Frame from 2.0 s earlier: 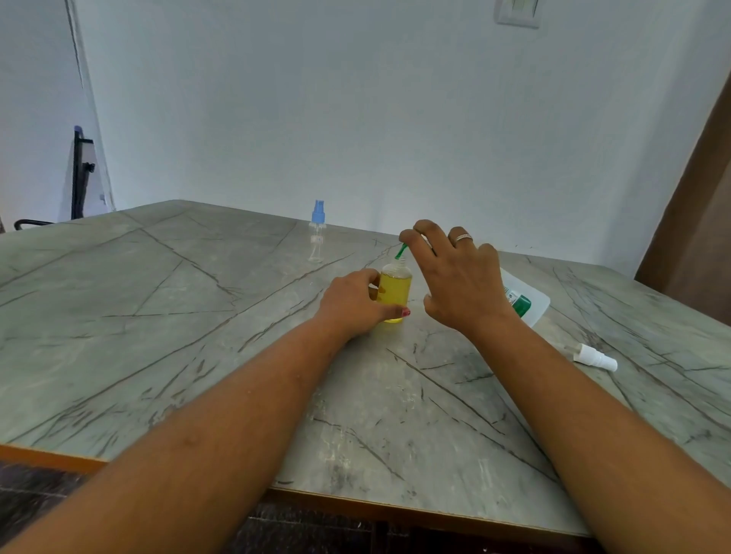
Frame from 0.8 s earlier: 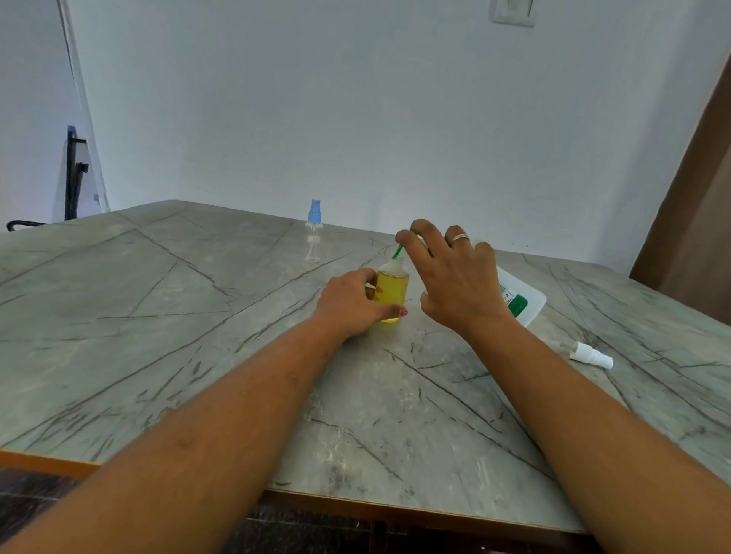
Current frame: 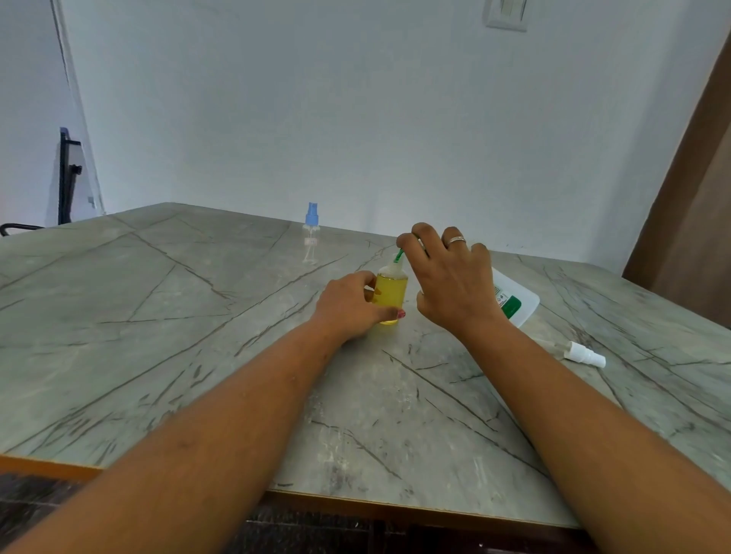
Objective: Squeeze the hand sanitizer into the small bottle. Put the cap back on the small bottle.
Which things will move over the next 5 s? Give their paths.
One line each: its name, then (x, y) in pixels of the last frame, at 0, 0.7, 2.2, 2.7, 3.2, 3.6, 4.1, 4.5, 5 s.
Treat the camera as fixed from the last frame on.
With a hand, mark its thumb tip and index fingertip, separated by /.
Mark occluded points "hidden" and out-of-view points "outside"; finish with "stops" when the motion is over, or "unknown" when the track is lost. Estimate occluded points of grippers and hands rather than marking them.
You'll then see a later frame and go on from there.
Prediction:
white sanitizer bottle with green pump: (503, 290) (502, 289) (479, 265) stops
white spray cap with tube: (584, 355) (584, 355) (584, 355) (584, 355) (573, 354) (541, 267) (448, 190) (452, 193) (441, 210)
left hand: (404, 304)/(374, 273) (404, 305)/(373, 271) (407, 305)/(376, 274) (405, 308)/(377, 277) (414, 315)/(391, 287) (414, 308)/(395, 288) (400, 297)/(376, 274) (396, 293)/(373, 270) (394, 291)/(370, 268)
right hand: (425, 292)/(413, 242) (424, 293)/(413, 242) (432, 275)/(500, 214) (457, 286)/(523, 239) (570, 361)/(557, 339) (539, 264)/(541, 255) (448, 165)/(445, 175) (452, 171)/(450, 180) (439, 187)/(437, 201)

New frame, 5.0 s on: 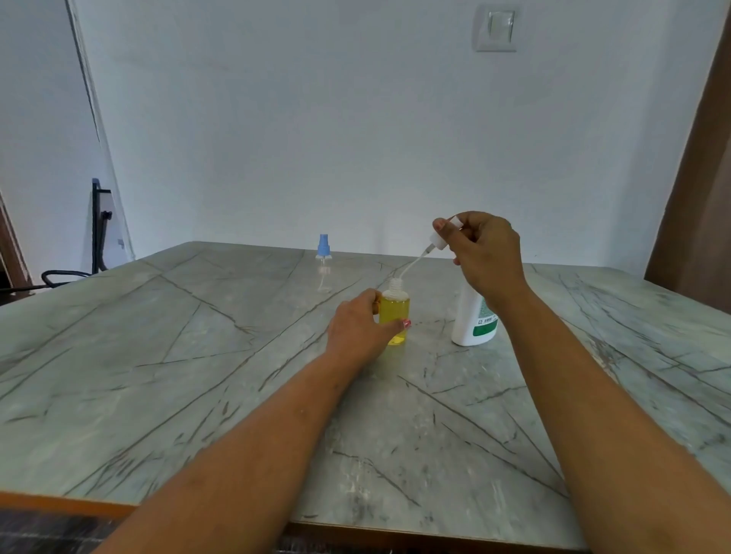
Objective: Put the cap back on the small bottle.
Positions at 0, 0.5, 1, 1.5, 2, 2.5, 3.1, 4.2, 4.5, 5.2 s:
white spray cap with tube: (444, 235) (405, 269) (401, 274) (402, 274) (405, 273) (403, 276) (407, 275) (401, 276) (400, 274) (396, 271)
left hand: (406, 315)/(382, 294) (410, 316)/(385, 297) (411, 316)/(390, 296) (411, 315)/(392, 295) (412, 316)/(391, 294) (412, 318)/(390, 292) (414, 317)/(390, 294) (413, 319)/(390, 298) (409, 315)/(384, 297) (378, 329)/(366, 295)
right hand: (439, 215)/(439, 229) (400, 257)/(400, 260) (405, 271)/(392, 253) (388, 273)/(394, 266) (392, 277)/(401, 251) (392, 285)/(397, 259) (391, 281)/(398, 255) (393, 285)/(391, 260) (386, 282)/(399, 260) (372, 307)/(389, 283)

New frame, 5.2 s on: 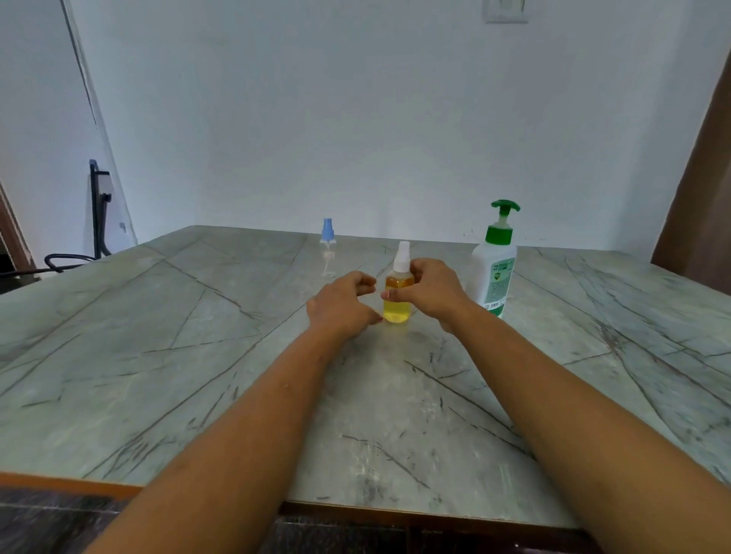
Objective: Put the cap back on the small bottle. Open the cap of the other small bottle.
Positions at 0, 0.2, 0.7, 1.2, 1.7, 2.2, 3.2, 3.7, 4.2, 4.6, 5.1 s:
small bottle of yellow liquid: (397, 297) (387, 267) (388, 260) (392, 255) stops
white spray cap with tube: (402, 257) (391, 234) stops
small clear bottle with red label: (328, 251) (328, 251) (328, 251) (332, 251) (380, 294) (394, 306) (395, 304) (396, 304) (399, 305) (397, 305) (384, 285)
blue spray cap with tube: (328, 231) (328, 231) (328, 231) (332, 233) (384, 251) (401, 262) (401, 262) (401, 261) (403, 262) (401, 261) (396, 249)
left hand: (384, 315)/(372, 281) (345, 282)/(339, 260) (331, 253)/(309, 245) (342, 255)/(323, 250) (387, 286)/(386, 267) (405, 297)/(397, 270) (406, 294)/(394, 271) (406, 294)/(398, 270) (411, 298)/(409, 279) (409, 295)/(400, 279) (398, 285)/(397, 266)
right hand: (378, 293)/(395, 269) (370, 266)/(387, 247) (374, 259)/(390, 247) (388, 244)/(422, 208) (359, 252)/(370, 231) (380, 269)/(388, 252) (382, 270)/(394, 254) (387, 271)/(390, 257) (389, 272)/(391, 258) (389, 267)/(392, 257) (381, 254)/(381, 249)

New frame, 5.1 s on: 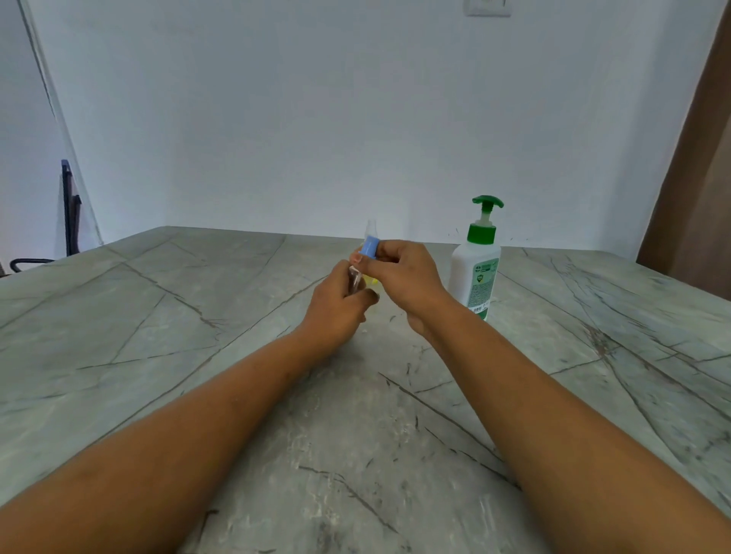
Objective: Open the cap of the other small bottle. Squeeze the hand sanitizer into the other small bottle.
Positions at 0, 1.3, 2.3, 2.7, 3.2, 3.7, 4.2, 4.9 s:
small clear bottle with red label: (358, 288) (353, 298) (366, 307) (373, 309) (375, 306) (339, 297) (347, 301) (378, 307)
blue spray cap with tube: (369, 248) (373, 274) (380, 258) (379, 258) (407, 221) (405, 238) (381, 307) (394, 303)
left hand: (373, 288)/(372, 267) (378, 291)/(360, 280) (381, 290)/(372, 279) (382, 294)/(378, 279) (380, 291)/(377, 281) (345, 285)/(337, 277) (352, 289)/(348, 284) (384, 291)/(377, 282)
right hand: (353, 254)/(354, 248) (369, 259)/(373, 256) (362, 269)/(380, 245) (361, 272)/(363, 243) (387, 227)/(395, 206) (391, 240)/(407, 240) (394, 307)/(386, 305) (495, 182)/(531, 163)

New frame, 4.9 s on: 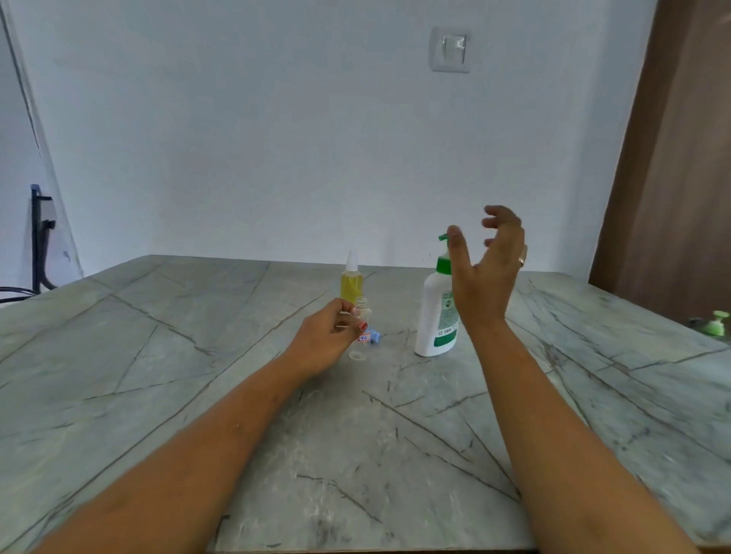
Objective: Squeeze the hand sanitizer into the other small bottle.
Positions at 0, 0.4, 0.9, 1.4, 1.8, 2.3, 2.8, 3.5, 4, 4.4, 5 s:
white sanitizer bottle with green pump: (439, 308) (436, 306) (414, 317) (436, 328) (432, 328) (480, 273) (450, 279) (430, 301) (430, 303) (417, 306) (408, 305)
right hand: (455, 226)/(483, 210) (407, 296)/(457, 229) (393, 328)/(385, 254) (392, 333)/(378, 260) (390, 331)/(375, 261) (470, 245)/(513, 240) (442, 257)/(466, 245) (416, 279)/(449, 243) (410, 276)/(443, 227) (402, 282)/(420, 231) (382, 289)/(419, 231)

